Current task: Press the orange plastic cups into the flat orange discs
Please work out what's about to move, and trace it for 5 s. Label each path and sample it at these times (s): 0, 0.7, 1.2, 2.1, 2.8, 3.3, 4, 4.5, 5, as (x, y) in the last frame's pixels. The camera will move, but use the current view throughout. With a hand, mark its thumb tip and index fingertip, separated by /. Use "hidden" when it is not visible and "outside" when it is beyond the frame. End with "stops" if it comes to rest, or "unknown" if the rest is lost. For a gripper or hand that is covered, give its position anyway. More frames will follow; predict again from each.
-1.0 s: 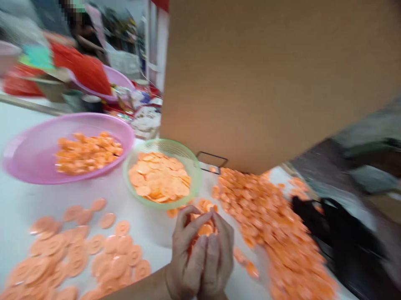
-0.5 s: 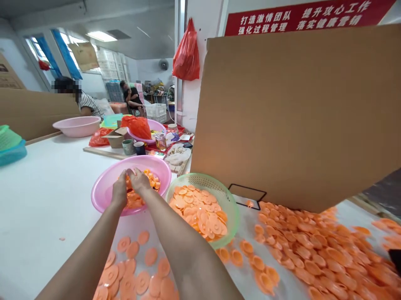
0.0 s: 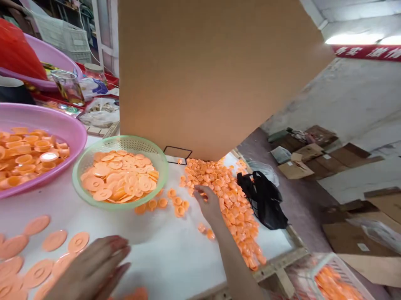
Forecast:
handful of flat orange discs: hidden hidden (138, 230) outside (120, 270) (129, 269) (108, 279) (104, 284) hidden
left hand: (126, 249)/(132, 230) (162, 215)/(164, 197) (140, 236)/(136, 214) outside/(70, 273) outside/(127, 251) (136, 287)/(149, 270) (110, 293)/(114, 293) (106, 277)/(115, 266) (97, 273)/(101, 272)
right hand: (195, 189)/(194, 186) (169, 209)/(165, 200) (150, 228)/(138, 217) (154, 271)/(146, 275) (171, 274)/(171, 271) (187, 249)/(178, 248) (162, 273)/(155, 269) (125, 293)/(123, 286) (123, 250)/(116, 250)

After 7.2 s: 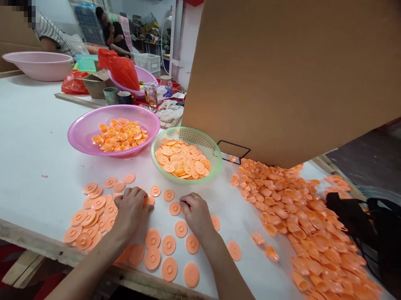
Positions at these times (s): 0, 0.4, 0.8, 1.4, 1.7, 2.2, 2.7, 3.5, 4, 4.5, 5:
flat orange disc: hidden hidden hidden hidden hidden hidden (217, 207) (217, 207) (217, 207) (218, 207) (226, 213)
small orange cup: (258, 239) (258, 239) (258, 239) (258, 239) (258, 239) (258, 239) (258, 239) (258, 239) (258, 239) (259, 236) (233, 214)
left hand: (149, 201)/(148, 201) (156, 224)/(158, 223) (159, 219)/(157, 220) (152, 224)/(152, 226) (141, 229)/(145, 235) (144, 244)/(149, 245) (152, 252)/(157, 248) (165, 252)/(167, 253) (201, 257)/(204, 262) (219, 209)/(220, 208) (228, 216)/(230, 215)
right hand: (185, 201)/(179, 202) (187, 201)/(182, 202) (181, 238)/(175, 241) (180, 219)/(178, 220) (161, 248)/(161, 248) (178, 243)/(173, 238) (235, 219)/(232, 216) (200, 285)/(199, 284) (235, 281)/(223, 272) (263, 239)/(259, 239) (238, 215)/(232, 217)

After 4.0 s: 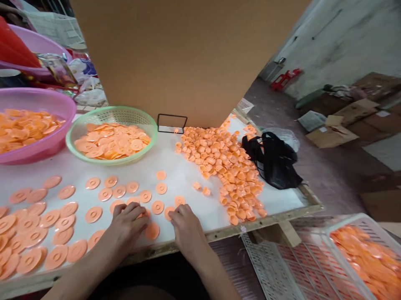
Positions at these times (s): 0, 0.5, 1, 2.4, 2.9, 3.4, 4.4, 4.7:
flat orange disc: (161, 175) (162, 174) (170, 176) (168, 168) stops
small orange cup: (197, 186) (195, 183) (176, 175) (168, 167) stops
flat orange disc: (162, 188) (162, 188) (162, 188) (162, 188) (172, 185) stops
small orange cup: hidden hidden hidden (196, 187) (193, 185) (196, 185) (174, 182) (178, 181)
left hand: (145, 218)/(150, 220) (162, 175)/(164, 174) (171, 178)/(173, 176) (162, 165)/(164, 166) (169, 186)/(171, 187) (170, 186)/(172, 184) (168, 180)/(171, 184) (167, 181)/(172, 183)
right hand: (175, 221)/(166, 219) (196, 184)/(194, 185) (177, 174)/(173, 178) (203, 183)/(199, 181) (193, 185)/(196, 184) (198, 188)/(197, 188) (179, 187)/(174, 191) (183, 185)/(176, 188)

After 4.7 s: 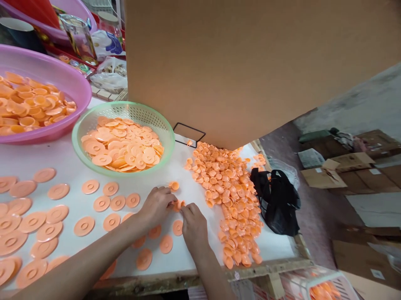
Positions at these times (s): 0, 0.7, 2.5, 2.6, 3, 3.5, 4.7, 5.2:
flat orange disc: (175, 205) (174, 201) hidden (166, 191) stops
small orange cup: (182, 204) (177, 201) hidden (167, 191) stops
flat orange disc: (178, 227) (178, 227) (178, 227) (178, 227) (179, 223) (178, 221) (182, 229) (179, 217)
small orange cup: hidden hidden hidden (204, 211) (211, 221) (181, 218) (183, 226) (179, 215)
right hand: (186, 211)/(179, 212) (176, 206)/(171, 203) unknown

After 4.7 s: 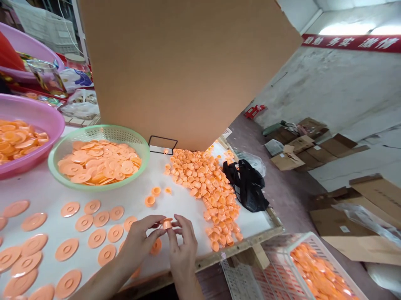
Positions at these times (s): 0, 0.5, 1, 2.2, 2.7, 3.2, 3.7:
flat orange disc: (166, 225) (163, 216) (160, 204) stops
small orange cup: (167, 223) (164, 215) (160, 202) stops
flat orange disc: hidden hidden (143, 244) (151, 221) (146, 201) stops
small orange cup: (169, 191) (169, 191) (167, 190) (154, 220) (146, 200) stops
flat orange disc: (156, 246) (156, 246) (156, 246) (156, 246) (156, 246) (154, 229) (153, 227)
small orange cup: hidden hidden hidden hidden (201, 192) (166, 224) (156, 224)
left hand: (165, 227)/(168, 220) (163, 215)/(166, 215) (138, 238)/(142, 242) (151, 220)/(148, 229) (150, 224)/(153, 222) (150, 231)/(154, 231) (151, 223)/(152, 228)
right hand: (174, 228)/(172, 219) (166, 218)/(163, 215) (169, 189)/(167, 185) (153, 223)/(153, 225) (204, 193)/(200, 191) (167, 222)/(168, 224) (161, 225)/(159, 230)

